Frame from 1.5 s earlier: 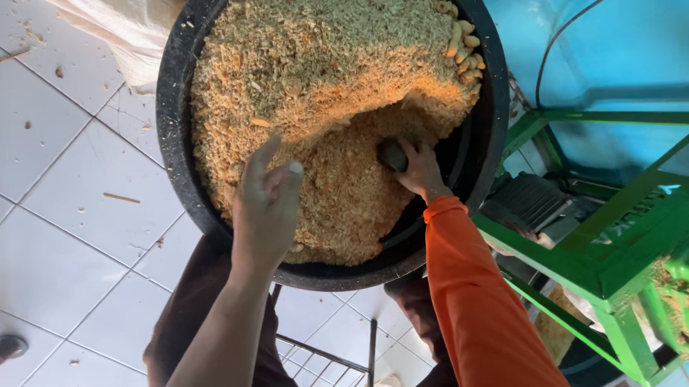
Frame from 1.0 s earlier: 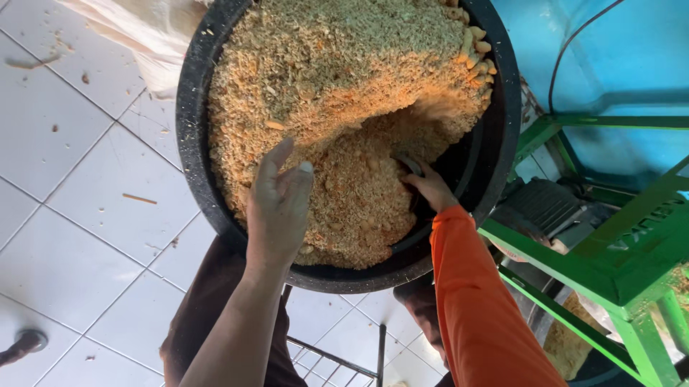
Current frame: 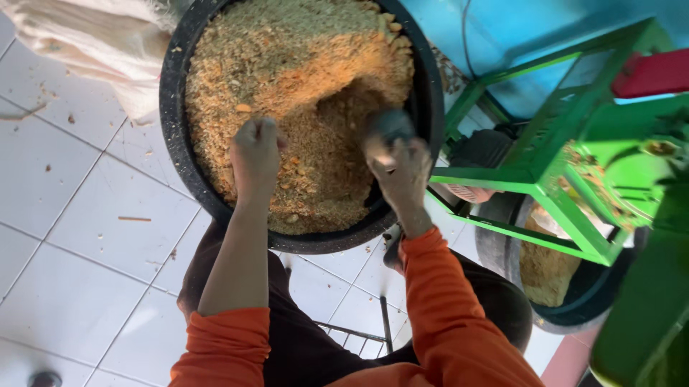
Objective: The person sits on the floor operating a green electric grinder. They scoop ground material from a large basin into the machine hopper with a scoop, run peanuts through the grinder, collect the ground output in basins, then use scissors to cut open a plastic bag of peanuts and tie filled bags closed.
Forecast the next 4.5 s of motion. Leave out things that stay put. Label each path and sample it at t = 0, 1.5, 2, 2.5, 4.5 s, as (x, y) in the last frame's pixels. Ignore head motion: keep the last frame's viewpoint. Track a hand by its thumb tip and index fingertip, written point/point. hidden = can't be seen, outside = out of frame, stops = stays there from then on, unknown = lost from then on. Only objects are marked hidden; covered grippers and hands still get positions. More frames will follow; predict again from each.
small dark scoop: (388, 131) hidden hidden (389, 166) (389, 166)
left hand: (272, 122)/(275, 127) outside outside outside outside
right hand: (370, 161)/(395, 141) outside outside outside outside

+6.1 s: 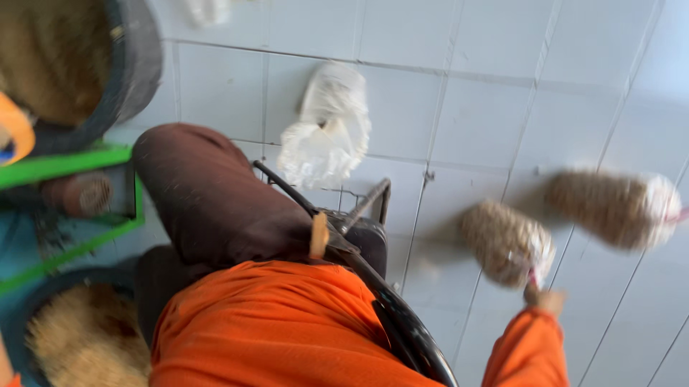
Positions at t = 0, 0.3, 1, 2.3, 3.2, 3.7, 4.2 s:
orange-handled scissors: hidden (18, 148) (133, 340) (221, 263) (222, 223) (249, 247) (247, 241)
clear bag of peanuts with red tie: (508, 245) (504, 229) outside (223, 285) (238, 259) stops
right hand: (514, 271)/(546, 288) (509, 222)/(530, 231) outside (207, 266)/(213, 259) (233, 231)/(225, 218) (255, 260)/(258, 241) (241, 254)/(259, 236)

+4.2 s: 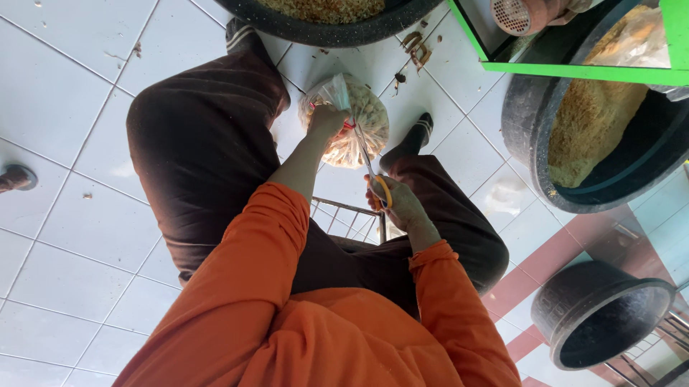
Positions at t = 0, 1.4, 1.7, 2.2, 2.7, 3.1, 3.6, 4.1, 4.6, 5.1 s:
orange-handled scissors: (374, 178) (369, 165) (370, 161) (364, 155) (368, 147) (375, 150) (367, 156) (363, 152) (368, 137) (379, 122)
clear bag of peanuts with red tie: (346, 121) (349, 114) (349, 111) (350, 108) (352, 106) (352, 106) (350, 105) (350, 102) (353, 96) (365, 83)
left hand: (355, 107)/(348, 119) (345, 98)/(347, 110) (343, 94)/(346, 110) (342, 87)/(346, 103) (344, 83)/(349, 104) (345, 83)/(349, 103) (347, 82)/(348, 102) (346, 81)/(343, 101) (350, 76)/(350, 97) (362, 64)/(355, 83)
right hand: (371, 177)/(363, 177) (357, 170)/(363, 163) (355, 168)/(361, 162) (360, 157)/(343, 150) (352, 159)/(367, 137) (371, 146)/(358, 156) (354, 161)/(357, 155) (348, 153)/(346, 151) (363, 135)/(347, 137) (368, 120)/(370, 124)

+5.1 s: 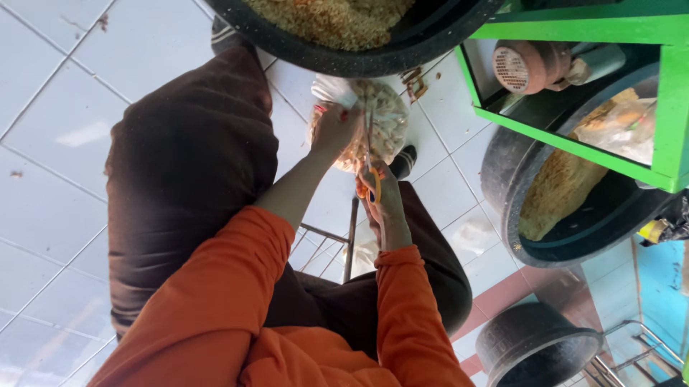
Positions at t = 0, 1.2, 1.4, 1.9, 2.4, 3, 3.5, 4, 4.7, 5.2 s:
orange-handled scissors: (369, 167) (369, 175) (370, 179) (369, 175) (378, 177) (382, 198) (385, 211) (428, 311) (399, 235) (405, 202)
clear bag of peanuts with red tie: (362, 121) (368, 129) (367, 129) (368, 126) (367, 128) (367, 132) (371, 155) (370, 158) (376, 158) (377, 160)
left hand: (361, 103)/(351, 119) (379, 102)/(369, 114) (379, 98)/(370, 110) (379, 99)/(370, 111) (381, 102)/(373, 114) (385, 102)/(369, 111) (386, 168)/(388, 155) (390, 168)/(388, 151) (407, 164)/(382, 130) (387, 153)/(368, 137)
right hand: (359, 164)/(360, 166) (366, 174)/(361, 166) (367, 176)/(360, 168) (362, 172)/(356, 158) (380, 173)/(363, 164) (393, 204)/(370, 197) (392, 214)/(373, 208) (432, 328)/(415, 297) (378, 242)/(402, 233) (385, 205)/(404, 201)

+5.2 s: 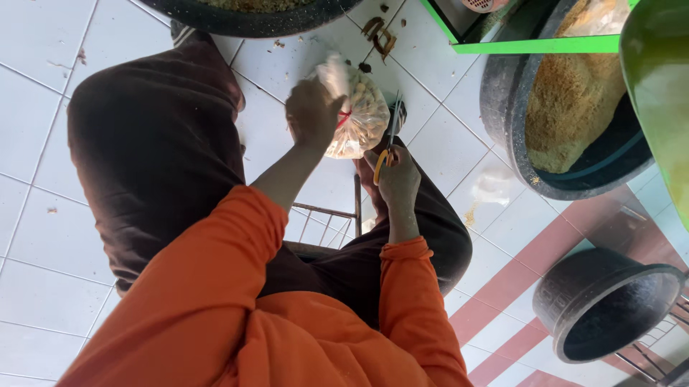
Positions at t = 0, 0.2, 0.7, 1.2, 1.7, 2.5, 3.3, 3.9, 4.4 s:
orange-handled scissors: (388, 152) (376, 159) (366, 172) (360, 169) (367, 165) (348, 132) (371, 133) (362, 100) (377, 123)
clear bag of peanuts with red tie: (344, 113) (341, 110) (342, 110) (342, 109) (341, 109) (346, 96) (362, 83) (360, 69) (359, 80)
left hand: (352, 103)/(328, 92) (343, 129)/(340, 115) (351, 83)/(337, 89) (349, 85)/(335, 88) (348, 88)/(335, 92) (345, 75)/(339, 77) (375, 118)/(365, 63) (372, 87)/(361, 43) (370, 98)/(380, 61)
right hand: (366, 158)/(388, 152) (363, 160)/(372, 153) (353, 175)/(356, 166) (352, 173)/(349, 166) (362, 165)/(355, 168) (347, 126)/(333, 121) (365, 132)/(358, 124) (356, 98)/(350, 104) (364, 118)/(364, 115)

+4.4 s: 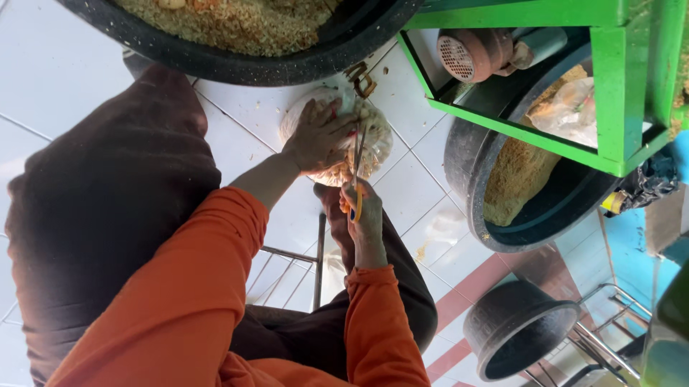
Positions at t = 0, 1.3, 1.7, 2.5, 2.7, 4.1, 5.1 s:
orange-handled scissors: (356, 185) (359, 160) (361, 173) (392, 254) (393, 291) outside hidden
clear bag of peanuts with red tie: (340, 135) (338, 133) (337, 136) (340, 149) (344, 150) (332, 216) outside
left hand: (350, 155)/(364, 121) (360, 145)/(372, 107) (359, 154)/(375, 122) (312, 190)/(308, 164) (352, 181)/(334, 150) (350, 218)/(358, 187) unknown
right hand: (345, 181)/(343, 171) (345, 154)/(347, 152) (351, 168)/(346, 165) (375, 255)/(387, 243) (376, 298)/(397, 278) outside unknown

